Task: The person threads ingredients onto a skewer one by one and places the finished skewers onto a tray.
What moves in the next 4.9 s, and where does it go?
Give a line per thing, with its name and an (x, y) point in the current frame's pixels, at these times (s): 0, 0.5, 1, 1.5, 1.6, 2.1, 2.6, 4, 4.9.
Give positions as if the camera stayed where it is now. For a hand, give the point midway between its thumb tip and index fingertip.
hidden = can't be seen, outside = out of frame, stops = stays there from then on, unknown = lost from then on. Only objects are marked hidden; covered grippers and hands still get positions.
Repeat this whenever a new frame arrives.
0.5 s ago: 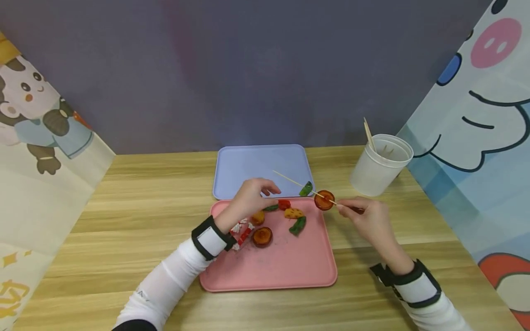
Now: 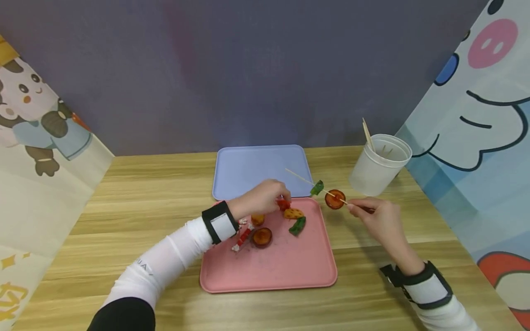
bamboo skewer: (319, 188) (327, 186) (329, 184) (329, 185) (328, 185) (327, 185) (327, 184) (317, 179) (309, 178)
brown mushroom cap: (335, 200) (342, 198) (344, 196) (343, 197) (343, 197) (341, 197) (341, 196) (332, 190) (325, 191)
green pepper piece: (317, 188) (325, 186) (327, 184) (326, 184) (326, 184) (325, 184) (325, 184) (314, 179) (307, 178)
spotted orange food piece: (293, 213) (293, 213) (293, 213) (297, 214) (297, 214) (297, 214) (297, 214) (279, 178) (264, 167)
left hand: (286, 204) (297, 214) (294, 216) (294, 216) (293, 216) (294, 216) (292, 215) (281, 182) (263, 168)
right hand: (353, 206) (360, 203) (361, 203) (361, 203) (361, 202) (359, 203) (359, 202) (349, 196) (343, 196)

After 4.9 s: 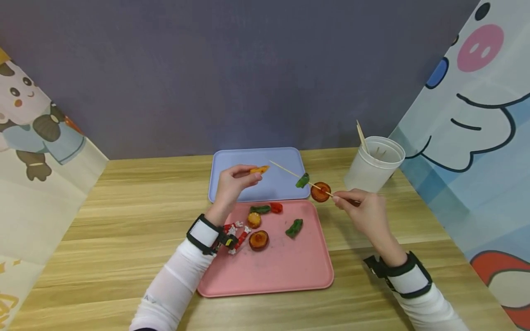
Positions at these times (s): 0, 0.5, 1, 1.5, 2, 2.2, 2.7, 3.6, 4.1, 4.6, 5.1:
bamboo skewer: (305, 180) (301, 180) (300, 182) (296, 185) stops
green pepper piece: (303, 180) (299, 182) (298, 184) (295, 186) stops
spotted orange food piece: (260, 169) (252, 167) (248, 166) (252, 167) (252, 166) (251, 166) (252, 167) (254, 163) (257, 165) stops
left hand: (259, 171) (249, 169) (247, 166) (248, 166) (246, 163) (246, 162) (246, 163) (248, 163) (253, 165) (256, 166) (260, 166)

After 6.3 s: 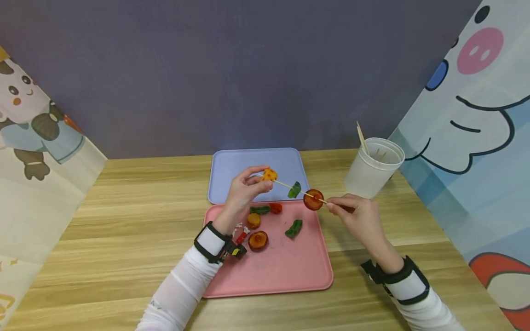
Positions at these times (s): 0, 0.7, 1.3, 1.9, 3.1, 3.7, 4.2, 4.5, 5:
bamboo skewer: (295, 188) (291, 191) (291, 192) (303, 188) (323, 189) stops
brown mushroom cap: (313, 200) (310, 202) (310, 203) (320, 199) (338, 200) stops
green pepper piece: (294, 190) (291, 193) (291, 193) (301, 188) (321, 189) stops
spotted orange food piece: (270, 175) (282, 184) (282, 185) (291, 182) (312, 184) stops
green pepper piece: (293, 229) (293, 229) (293, 229) (293, 229) (295, 229) (294, 228) (291, 224) (289, 218) (289, 210)
left hand: (272, 175) (284, 185) (284, 184) (281, 190) (297, 233) (294, 231) (295, 225) (294, 221) (293, 211)
right hand: (331, 205) (328, 208) (328, 208) (338, 204) (356, 206) stops

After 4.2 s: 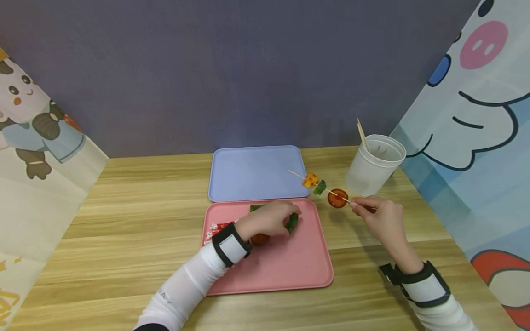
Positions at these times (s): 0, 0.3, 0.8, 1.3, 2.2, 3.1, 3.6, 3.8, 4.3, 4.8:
bamboo skewer: (322, 188) (322, 188) (322, 186) (322, 185) (313, 183) (300, 183) (299, 184) stops
brown mushroom cap: (337, 199) (337, 199) (338, 197) (339, 196) (330, 194) (320, 195) (318, 196) stops
green pepper piece: (320, 188) (319, 188) (321, 186) (320, 185) (311, 183) (299, 184) stops
spotted orange food piece: (311, 181) (310, 181) (312, 180) (311, 178) (300, 176) (288, 177) stops
green pepper piece: (291, 222) (289, 216) (289, 208) (283, 196) (261, 167) (256, 164) (258, 165) (262, 167) (265, 170) (265, 170)
left hand: (295, 223) (294, 219) (293, 210) (287, 196) (262, 164) (257, 163) (260, 164) (263, 165) (266, 168) (267, 169)
right hand: (356, 204) (356, 203) (357, 202) (357, 202) (349, 200) (339, 201) (337, 202) stops

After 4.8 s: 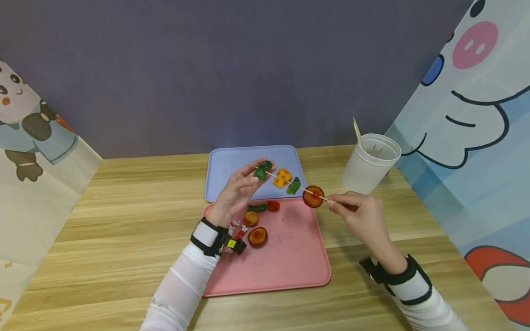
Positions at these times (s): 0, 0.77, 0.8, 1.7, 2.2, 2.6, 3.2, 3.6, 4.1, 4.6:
bamboo skewer: (293, 184) (291, 186) (291, 186) (291, 192) (291, 196) (293, 195) (297, 182) (292, 176) (289, 173) (287, 174)
brown mushroom cap: (313, 197) (311, 198) (311, 198) (310, 206) (306, 214) (304, 213) (300, 192) (293, 184) (290, 179) (288, 180)
green pepper piece: (293, 186) (291, 187) (291, 187) (291, 193) (291, 198) (291, 195) (294, 175) (289, 169) stops
spotted orange food piece: (282, 178) (282, 179) (282, 179) (285, 184) (286, 188) (288, 185) (294, 168) (288, 162) stops
green pepper piece: (263, 170) (270, 176) (270, 176) (275, 180) (276, 183) (280, 179) (288, 160) (284, 157) stops
left hand: (265, 169) (272, 174) (272, 174) (277, 179) (277, 182) (273, 178) (228, 170) (195, 177) (177, 190) (175, 189)
right hand: (332, 202) (330, 205) (330, 205) (325, 216) (321, 226) (316, 227) (308, 204) (300, 193) (296, 189) (294, 188)

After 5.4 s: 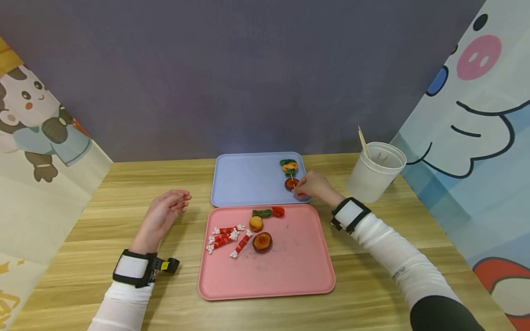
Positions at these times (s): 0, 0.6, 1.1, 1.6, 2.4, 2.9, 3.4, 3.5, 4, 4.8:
bamboo skewer: hidden hidden hidden hidden hidden (386, 161) (395, 161) (399, 161) (422, 164) (377, 169)
left hand: (185, 193) (186, 194) (198, 185) (213, 179) (227, 175) (226, 175) (230, 172) (231, 172) unknown
right hand: (298, 194) (303, 185) (351, 165) (389, 163) (388, 155) (395, 152) (416, 148) (424, 148) (458, 159) (387, 163)

